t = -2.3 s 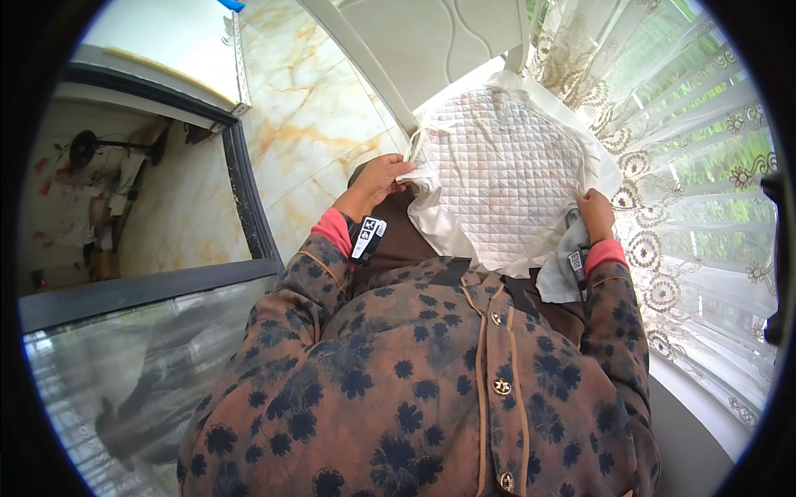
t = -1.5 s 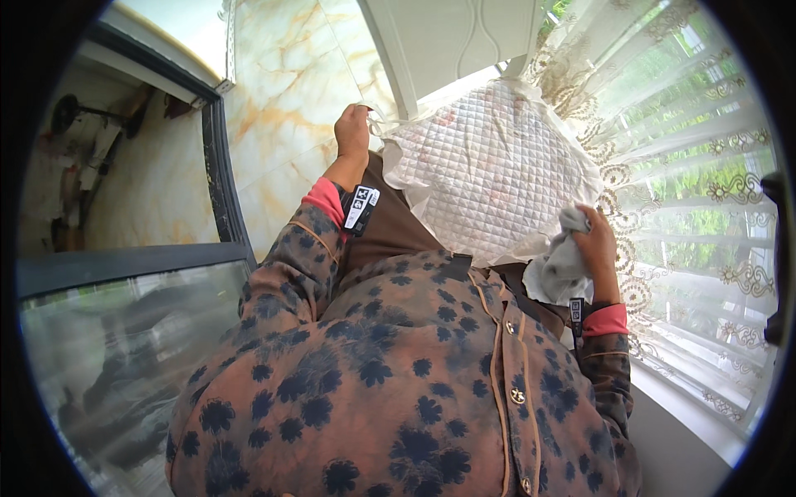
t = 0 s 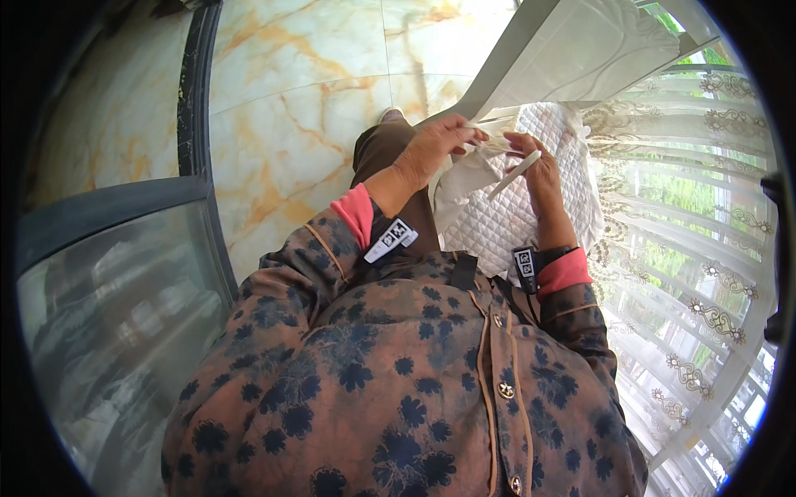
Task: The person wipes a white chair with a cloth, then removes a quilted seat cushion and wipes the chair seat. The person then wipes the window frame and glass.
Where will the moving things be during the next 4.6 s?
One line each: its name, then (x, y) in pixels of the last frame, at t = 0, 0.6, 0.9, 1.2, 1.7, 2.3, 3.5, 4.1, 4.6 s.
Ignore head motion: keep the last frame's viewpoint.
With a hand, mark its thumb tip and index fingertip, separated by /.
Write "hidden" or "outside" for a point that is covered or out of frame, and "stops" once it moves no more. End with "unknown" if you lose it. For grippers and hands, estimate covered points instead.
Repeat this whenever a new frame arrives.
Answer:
white quilted seat cushion: (512, 199) (507, 185) (498, 188) (495, 195) (493, 185) (494, 186) (489, 181) (490, 177) (490, 184)
left hand: (466, 130)/(471, 134) (412, 86)/(429, 100) (435, 77)/(443, 88) (433, 87)/(424, 96) (463, 90)/(464, 93) (449, 82)/(457, 85) (461, 70)/(461, 80) (456, 109)/(454, 112) (463, 97)/(469, 98)
right hand: (527, 136)/(508, 137) (540, 119)/(529, 123) (491, 91)/(479, 90) (463, 101)/(457, 102) (467, 83)/(467, 91) (465, 99)/(464, 91) (465, 92)/(456, 93) (469, 95)/(465, 93) (468, 91)/(467, 80)

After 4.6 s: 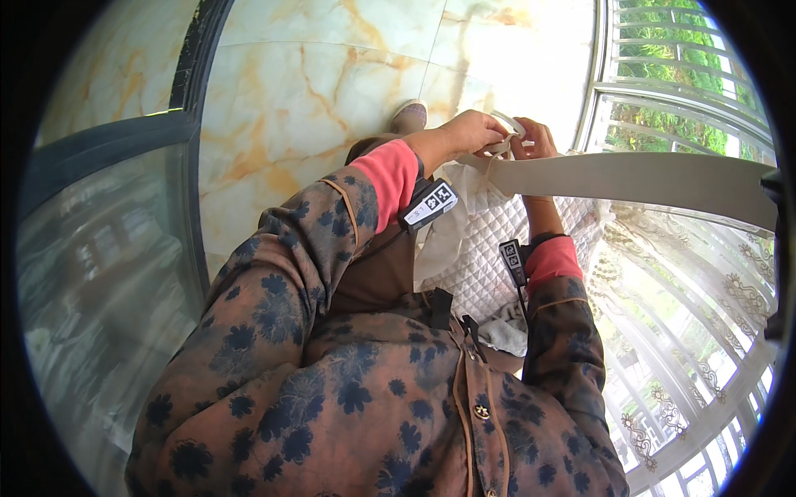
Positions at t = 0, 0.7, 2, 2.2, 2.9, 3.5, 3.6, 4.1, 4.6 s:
white quilted seat cushion: (493, 246) (506, 244) (524, 241) (536, 242) (519, 259) (528, 260) (529, 260) (538, 266) (544, 240)
left hand: (504, 138)/(510, 141) (483, 136)/(482, 131) (583, 164)/(575, 158) (575, 162)/(570, 158) (560, 218)/(569, 213) (593, 202)/(585, 204) (594, 203)/(588, 203) (607, 209)/(602, 214) (594, 149)/(591, 142)
right hand: (514, 137)/(518, 124) (525, 195)/(527, 194) (588, 257)/(593, 252) (604, 202)/(612, 197) (576, 207)/(584, 207) (585, 212)/(580, 207) (588, 212)/(582, 206) (605, 222)/(596, 216) (627, 206)/(624, 198)

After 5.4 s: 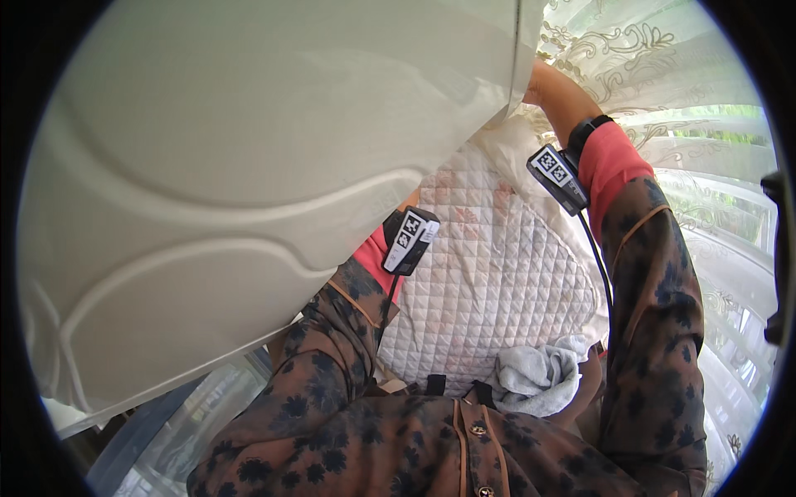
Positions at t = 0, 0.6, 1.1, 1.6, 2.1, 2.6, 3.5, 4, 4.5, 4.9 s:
left hand: (421, 114)/(418, 105) (433, 112)/(425, 99) (439, 108)/(427, 93) (442, 106)/(429, 88) (447, 104)/(433, 84) (449, 105)/(434, 83) (450, 102)/(434, 77) (453, 103)/(435, 74) (457, 103)/(438, 72) (460, 101)/(440, 68)
right hand: (460, 78)/(443, 64) (468, 68)/(454, 64) (462, 61)/(452, 57) (462, 62)/(452, 59) (473, 64)/(471, 55) (473, 76)/(475, 66) (462, 69)/(451, 63) (471, 61)/(468, 60) (473, 73)/(476, 56) (471, 76)/(473, 67)

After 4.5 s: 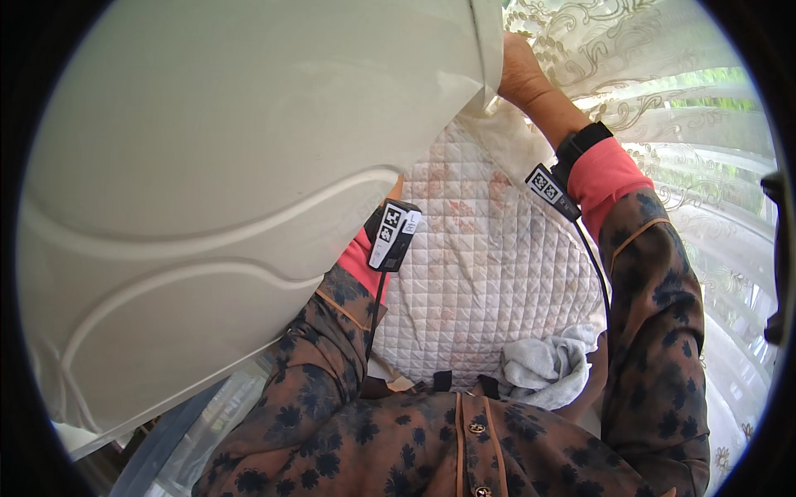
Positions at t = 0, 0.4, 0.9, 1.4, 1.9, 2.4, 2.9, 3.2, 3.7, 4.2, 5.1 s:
white quilted seat cushion: (479, 261) (477, 261) (484, 256) (462, 267) (462, 267) (462, 267) (462, 267) (462, 267) (476, 268) (468, 273) (461, 243)
grey cleaning cloth: (547, 369) (547, 369) (547, 369) (576, 298) (584, 241) (549, 248) (557, 314) (540, 309) (535, 326) (536, 328) (536, 299)
white carved chair: (280, 199) (280, 199) (280, 199) (280, 199) (280, 199) (280, 199) (280, 199) (280, 199) (259, 259) (241, 280) (284, 219)
left hand: (440, 95)/(418, 65) (443, 92)/(421, 61) (455, 248)/(459, 203) (400, 360)/(426, 343) (405, 349)/(431, 334) (406, 347)/(432, 332) (268, 386)/(257, 363) unknown
right hand: (456, 63)/(457, 45) (454, 65)/(456, 57) (522, 332)/(526, 283) (611, 303)/(624, 287) (608, 271)/(608, 262) (584, 284)/(581, 266) (536, 352)/(527, 338) (513, 342)/(516, 327) (507, 351)/(507, 346) (506, 355)/(506, 350) (515, 325)/(517, 319)

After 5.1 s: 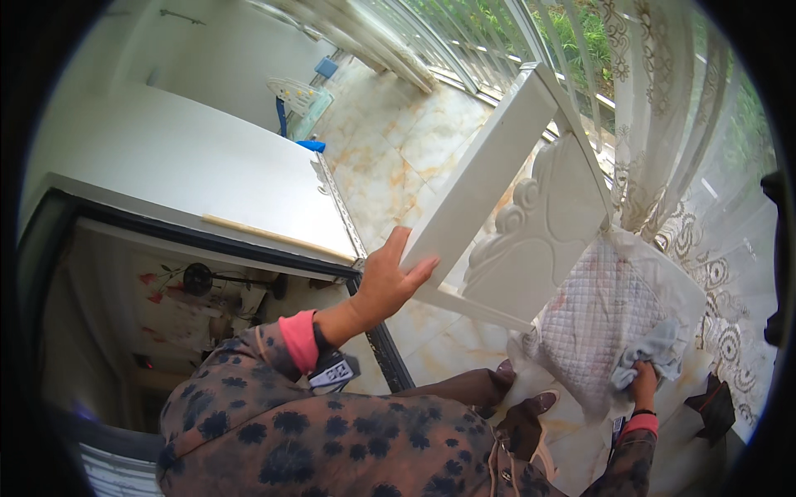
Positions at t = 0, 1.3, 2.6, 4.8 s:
white quilted seat cushion: (603, 321) (620, 325) stops
grey cleaning cloth: (649, 352) (621, 316) outside outside
white carved chair: (547, 255) (447, 246) outside outside
left hand: (435, 261)/(417, 239) (452, 273)/(449, 240) (433, 27)/(442, 21) outside
right hand: (636, 372)/(637, 368) (593, 376)/(614, 346) outside outside

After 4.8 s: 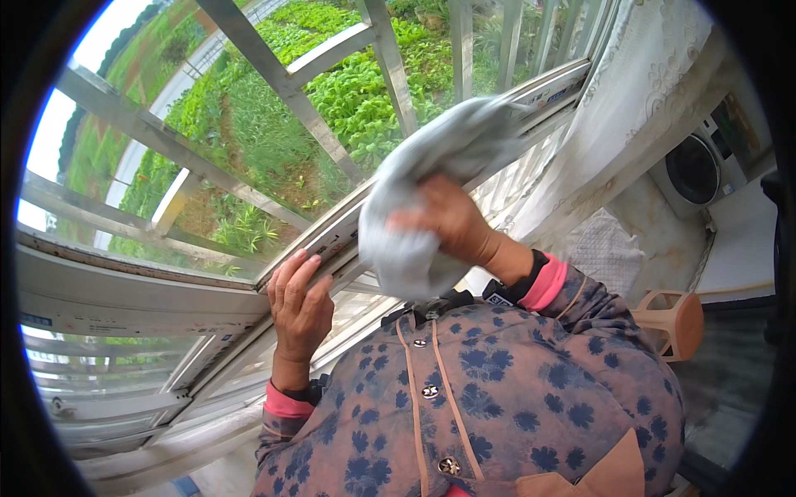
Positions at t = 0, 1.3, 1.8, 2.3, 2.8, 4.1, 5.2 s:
grey cleaning cloth: (423, 193) (565, 105) (563, 104) (630, 23) (621, 93) (623, 112) (540, 193)
left hand: (318, 288)/(328, 279) (332, 299)/(337, 293) (333, 302)/(337, 295) (332, 301)/(338, 295) (335, 302)/(339, 297) (329, 303)/(336, 298) (342, 310)/(343, 303)
right hand: (436, 202)/(428, 194) (549, 130)/(561, 114) (565, 120)/(567, 102) (676, 16)/(677, 13) (613, 90)/(622, 80) (639, 73)/(639, 79) (561, 175)/(568, 162)

